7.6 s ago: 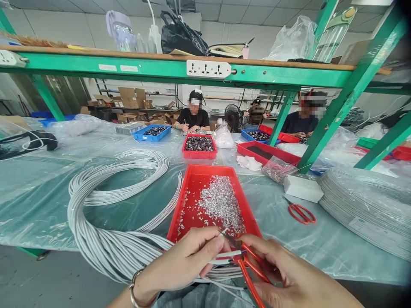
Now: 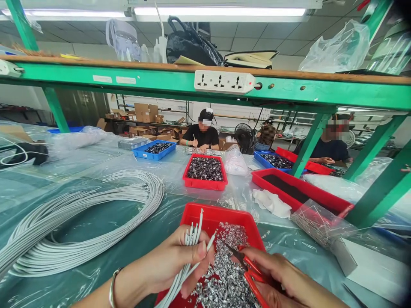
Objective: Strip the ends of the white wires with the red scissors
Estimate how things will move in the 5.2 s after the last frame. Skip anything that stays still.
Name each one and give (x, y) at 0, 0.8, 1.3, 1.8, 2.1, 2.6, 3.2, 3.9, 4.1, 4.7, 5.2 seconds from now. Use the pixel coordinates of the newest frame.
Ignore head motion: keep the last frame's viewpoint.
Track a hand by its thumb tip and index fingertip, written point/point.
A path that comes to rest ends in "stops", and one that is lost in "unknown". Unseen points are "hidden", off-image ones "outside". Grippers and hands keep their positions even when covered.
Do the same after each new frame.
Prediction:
bundle of white wires: (42, 221) (59, 219) (57, 221) (51, 222) (43, 223) (39, 223) (46, 222) (43, 225) (41, 224) (37, 234) (37, 233)
left hand: (213, 246)/(211, 265) (230, 271)/(219, 278) (225, 265)/(223, 288) (232, 269)/(219, 274) (234, 275)/(222, 291) (230, 273)/(235, 292) (230, 268)/(226, 286) (229, 258)/(219, 275) (230, 265)/(220, 276) (233, 279)/(227, 302) (231, 266)/(224, 272)

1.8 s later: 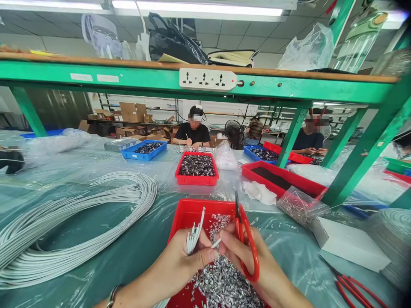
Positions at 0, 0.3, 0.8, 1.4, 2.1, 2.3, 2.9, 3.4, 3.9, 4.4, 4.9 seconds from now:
red scissors: (243, 235) (237, 238) (244, 237) (242, 236) (243, 242) (244, 241) (238, 238) (247, 239) (252, 244) (252, 243) (242, 258)
bundle of white wires: (39, 222) (30, 223) (26, 224) (33, 223) (31, 225) (28, 225) (25, 234) (24, 233) (28, 233) (25, 234) (24, 235)
left hand: (220, 249)/(209, 256) (221, 253)/(213, 269) (218, 252)/(223, 268) (218, 248)/(216, 265) (217, 240)/(209, 256) (219, 245)/(210, 257) (221, 256)/(216, 277) (219, 246)/(214, 253) (220, 250)/(215, 267) (219, 247)/(213, 269) (224, 259)/(218, 275)
right hand: (220, 232)/(220, 249) (221, 230)/(217, 251) (219, 244)/(228, 252) (223, 229)/(228, 252) (215, 243)/(211, 239) (214, 246)/(212, 238) (221, 239)/(237, 263) (216, 247)/(219, 247) (220, 259)/(225, 262) (219, 253)/(220, 256) (222, 252)/(229, 265)

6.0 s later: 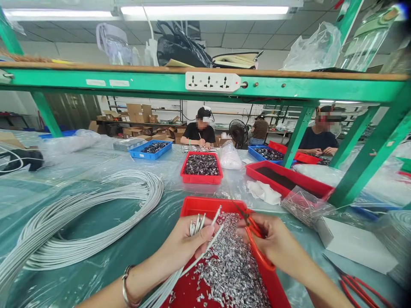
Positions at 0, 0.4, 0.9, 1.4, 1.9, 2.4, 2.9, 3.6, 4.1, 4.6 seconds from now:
red scissors: (253, 231) (247, 248) (245, 250) (262, 239) (253, 232) (258, 235) (261, 238) (246, 244) (236, 251) (255, 233)
bundle of white wires: (45, 222) (38, 230) (40, 226) (42, 225) (51, 214) (56, 214) (54, 217) (39, 227) (39, 227) (36, 228)
left hand: (217, 224)/(218, 232) (212, 221)/(215, 228) (217, 230)/(210, 233) (214, 236)/(212, 256) (227, 249)/(215, 257) (226, 247)/(217, 256) (223, 243)/(221, 263) (216, 230)/(219, 232) (214, 230)/(222, 238) (213, 231)/(221, 242)
right hand: (235, 234)/(249, 240) (250, 271)/(235, 223) (250, 262)/(236, 231) (241, 249)/(229, 231) (233, 226)/(226, 238) (229, 233)/(224, 238) (229, 254)/(224, 239) (256, 283)/(237, 222) (244, 283)/(228, 233) (250, 257)/(240, 215)

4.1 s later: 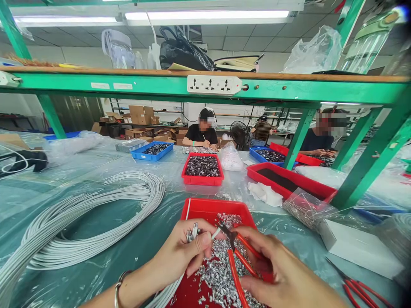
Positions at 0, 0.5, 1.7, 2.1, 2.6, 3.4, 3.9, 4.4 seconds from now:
red scissors: (238, 252) (257, 234) (247, 250) (241, 255) (256, 239) (240, 251) (237, 253) (246, 251)
bundle of white wires: (46, 226) (43, 226) (51, 225) (47, 225) (48, 225) (39, 230) stops
left hand: (215, 231)/(223, 239) (215, 232)/(222, 243) (215, 231)/(220, 242) (214, 231)/(222, 241) (216, 230)/(219, 240) (216, 230)/(208, 238) (217, 229)/(210, 239) (219, 234)/(212, 241)
right hand: (246, 285)/(230, 234) (252, 259)/(241, 216) (253, 292)/(239, 228) (252, 302)/(233, 236) (247, 255)/(236, 218) (251, 293)/(235, 230) (250, 294)/(233, 235) (244, 266)/(236, 225)

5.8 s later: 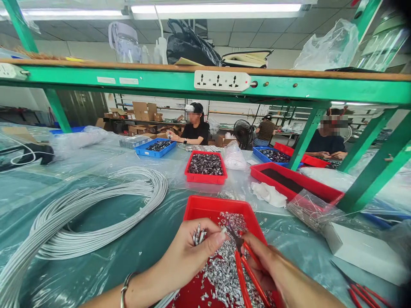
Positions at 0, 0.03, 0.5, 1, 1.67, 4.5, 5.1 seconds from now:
red scissors: (244, 259) (244, 259) (273, 250) (276, 242) (302, 246) outside hidden
bundle of white wires: (50, 222) (50, 223) (53, 220) (38, 229) hidden outside hidden
red tray of foil scraps: (220, 252) (220, 252) (220, 252) (220, 252) (220, 252) outside outside
right hand: outside/(237, 237) outside/(237, 238) (265, 271)/(255, 220) (267, 253)/(254, 225) (279, 234)/(273, 244) outside unknown

